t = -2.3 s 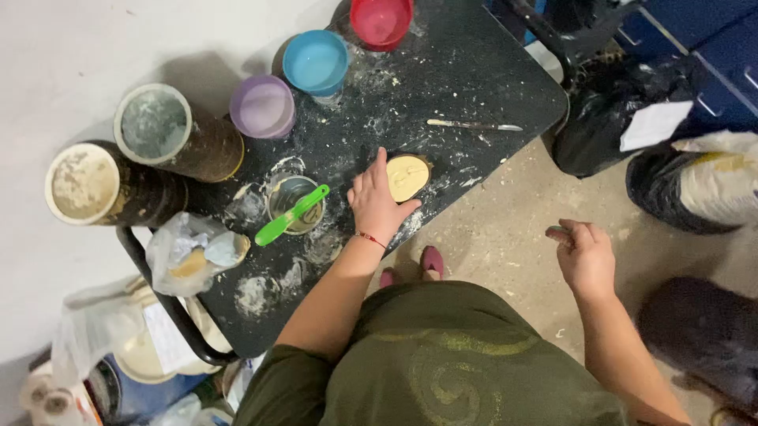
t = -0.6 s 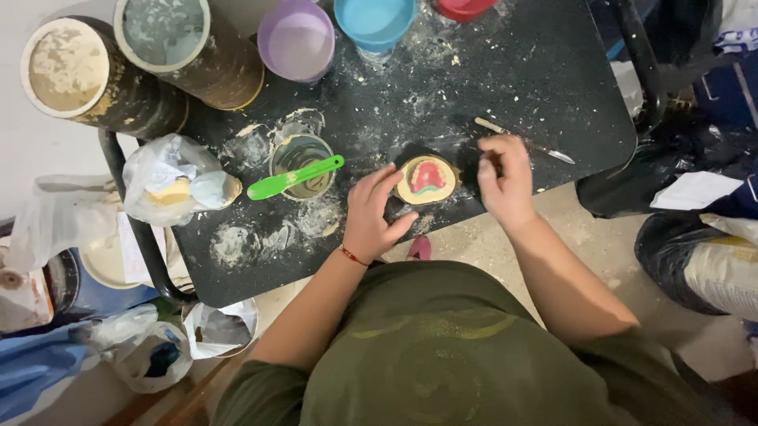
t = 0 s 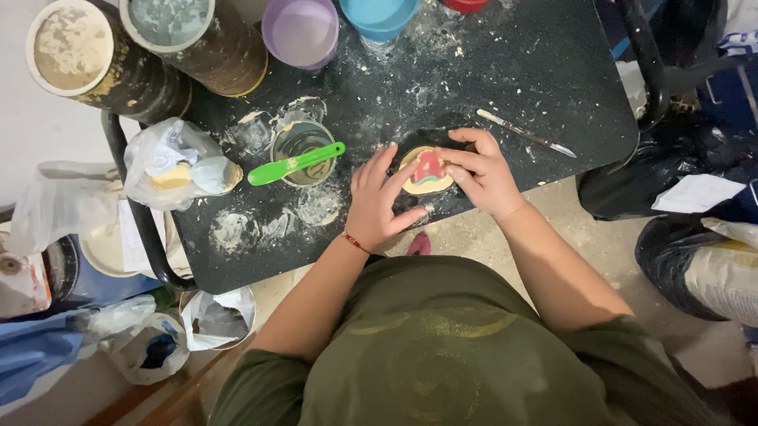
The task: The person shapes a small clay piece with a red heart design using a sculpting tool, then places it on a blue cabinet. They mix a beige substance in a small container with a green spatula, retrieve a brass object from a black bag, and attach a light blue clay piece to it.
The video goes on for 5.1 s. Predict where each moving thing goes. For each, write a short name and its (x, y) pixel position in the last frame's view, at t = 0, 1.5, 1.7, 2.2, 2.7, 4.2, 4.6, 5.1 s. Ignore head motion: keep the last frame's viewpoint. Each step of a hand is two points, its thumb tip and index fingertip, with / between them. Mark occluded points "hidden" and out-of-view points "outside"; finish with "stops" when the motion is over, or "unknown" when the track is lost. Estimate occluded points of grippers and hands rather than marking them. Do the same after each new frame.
left hand: (427, 212)/(416, 163) (422, 207)/(413, 172) (421, 205)/(414, 171) (421, 206)/(414, 171) (438, 234)/(369, 165) (409, 201)/(405, 169) (410, 202)/(410, 173) (410, 202)/(411, 174)
right hand: (448, 166)/(439, 150) (444, 169)/(442, 154) (444, 170)/(441, 154) (444, 170)/(442, 154) (473, 149)/(466, 119) (435, 162)/(438, 149) (431, 166)/(434, 149) (430, 167)/(433, 151)

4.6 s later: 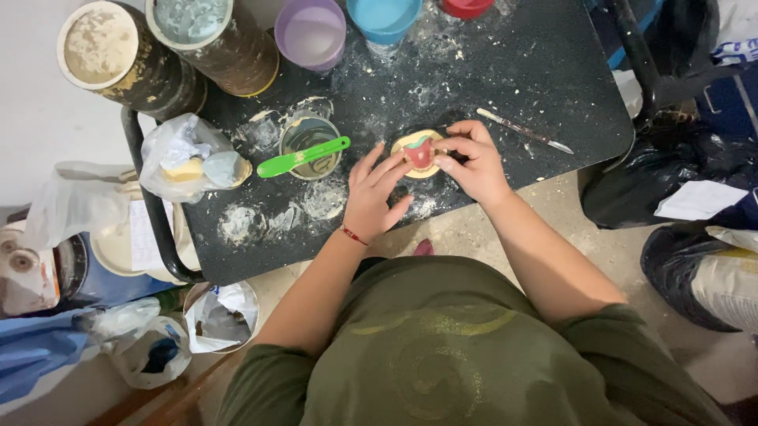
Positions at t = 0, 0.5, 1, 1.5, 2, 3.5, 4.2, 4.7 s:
metal sculpting knife: (525, 130) (525, 130) (525, 130) (525, 130) (525, 130) (519, 129) (481, 147) (476, 151)
right hand: (433, 158)/(436, 143) (432, 159)/(434, 145) (446, 150)/(449, 135) (432, 158)/(434, 142) (436, 156)/(437, 139) (520, 144)/(530, 122) (479, 153)/(474, 142) (480, 158)/(473, 147)

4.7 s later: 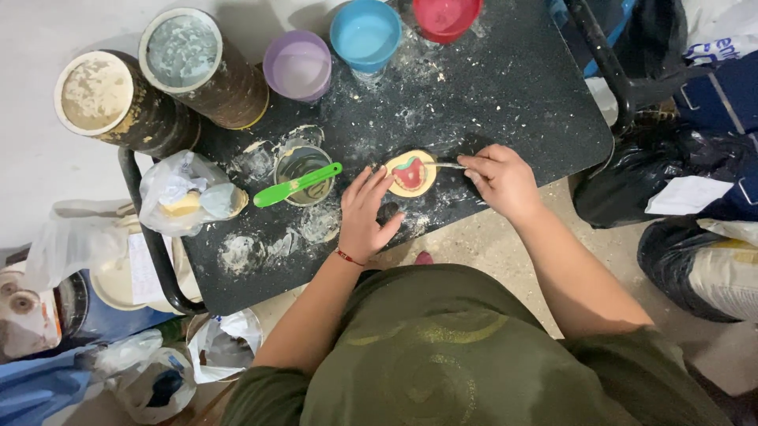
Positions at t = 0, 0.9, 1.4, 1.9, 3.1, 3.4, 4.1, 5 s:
metal sculpting knife: (464, 167) (461, 191) (394, 206) (343, 194) (457, 192) (463, 180) (463, 171) (464, 173)
left hand: (404, 212)/(393, 176) (407, 216)/(409, 189) (339, 211)/(311, 174) (328, 194)/(302, 134) (360, 243)/(362, 225) stops
right hand: (469, 173)/(461, 163) (466, 195)/(459, 187) (406, 207)/(400, 196) (363, 197)/(354, 191) (455, 192)/(456, 187) (460, 182)/(460, 177) (461, 172)/(459, 168) (462, 178)/(463, 171)

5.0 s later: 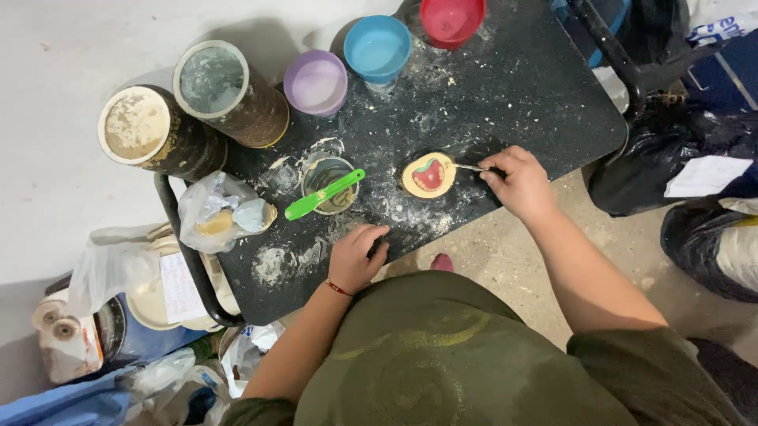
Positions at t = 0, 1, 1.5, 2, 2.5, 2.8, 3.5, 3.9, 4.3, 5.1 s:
metal sculpting knife: (486, 169) (477, 205) (371, 194) (368, 188) (424, 147) (500, 164) (476, 181) (476, 201) (461, 219) (410, 183)
green spatula: (324, 194) (324, 194) (324, 194) (329, 185) (326, 188) (324, 177) (322, 185) stops
clear plastic mixing cup: (330, 186) (330, 186) (330, 186) (340, 184) (336, 180) (332, 184) (328, 183) (328, 183) (328, 183) (346, 182)
left hand: (383, 244)/(388, 229) (386, 250)/(389, 236) (363, 208)/(326, 143) (362, 197)/(331, 139) (370, 196)/(328, 137) (339, 185)/(317, 135) (421, 204)/(414, 141) (442, 203)/(423, 147) (431, 226)/(415, 164) (362, 206)/(326, 141)
right hand: (483, 175)/(483, 167) (474, 208)/(475, 200) (375, 198)/(373, 193) (381, 194)/(382, 191) (426, 147)/(429, 139) (499, 173)/(502, 168) (476, 189)/(475, 180) (475, 212)/(475, 201) (457, 224)/(456, 214) (409, 196)/(409, 184)

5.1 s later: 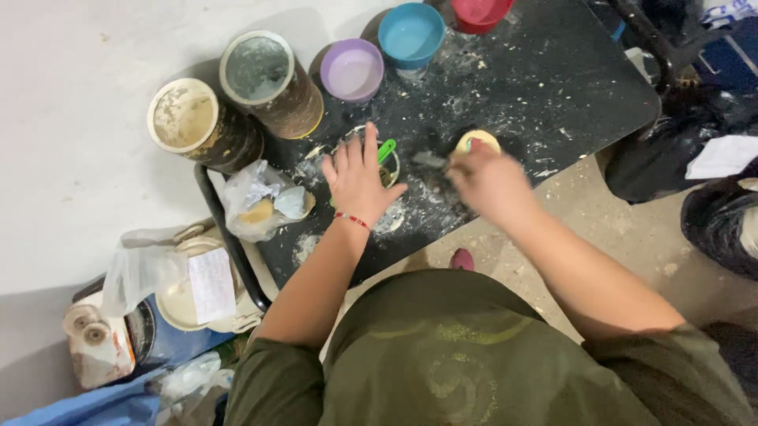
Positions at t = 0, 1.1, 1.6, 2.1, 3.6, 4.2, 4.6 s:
metal sculpting knife: (449, 164) (504, 133) (500, 154) (510, 167) (407, 180) (484, 203) (479, 200)
clear plastic mixing cup: (385, 167) (368, 171) (368, 171) (368, 171) (381, 174) (374, 164) (374, 164)
left hand: (402, 190)/(368, 126) (455, 206)/(428, 155) (449, 188)/(438, 129) (456, 191)/(438, 135) (395, 191)/(364, 127) (436, 236)/(433, 205) (432, 231)/(431, 207)
right hand: (450, 177)/(448, 166) (501, 141)/(497, 132) (500, 158)/(496, 152) (513, 170)/(509, 164) (421, 187)/(420, 189) (479, 211)/(478, 198) (473, 206)/(472, 193)

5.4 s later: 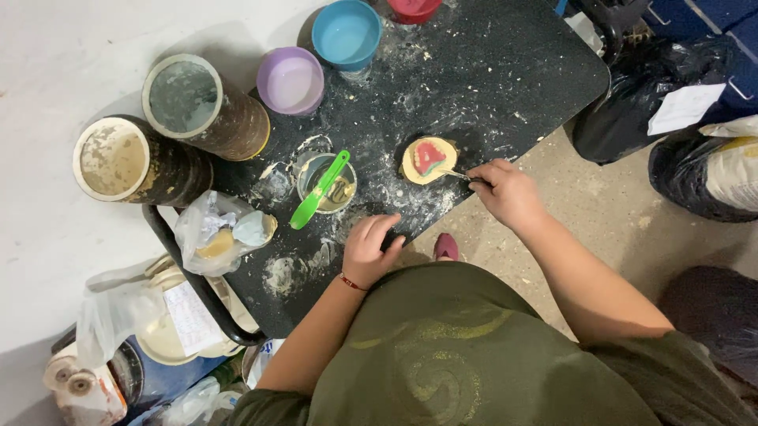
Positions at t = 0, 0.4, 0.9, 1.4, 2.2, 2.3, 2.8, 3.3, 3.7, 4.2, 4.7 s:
metal sculpting knife: (473, 179) (477, 168) (483, 159) (369, 184) (397, 171) (436, 135) (470, 136) (464, 137) (471, 145) (480, 158) (480, 180)
left hand: (404, 235)/(400, 215) (403, 236)/(400, 216) (402, 236)/(399, 218) (369, 203)/(309, 145) (362, 190)/(316, 137) (365, 196)/(316, 141) (434, 201)/(400, 142) (426, 193)/(393, 138) (425, 189)/(395, 135) (434, 193)/(401, 141) (433, 202)/(397, 146)
right hand: (474, 187)/(472, 176) (479, 174)/(476, 166) (484, 165)/(481, 157) (371, 189)/(368, 182) (407, 175)/(407, 178) (437, 147)/(433, 137) (468, 142)/(467, 134) (464, 142)/(458, 136) (473, 149)/(470, 144) (481, 161)/(478, 158) (475, 184)/(472, 176)

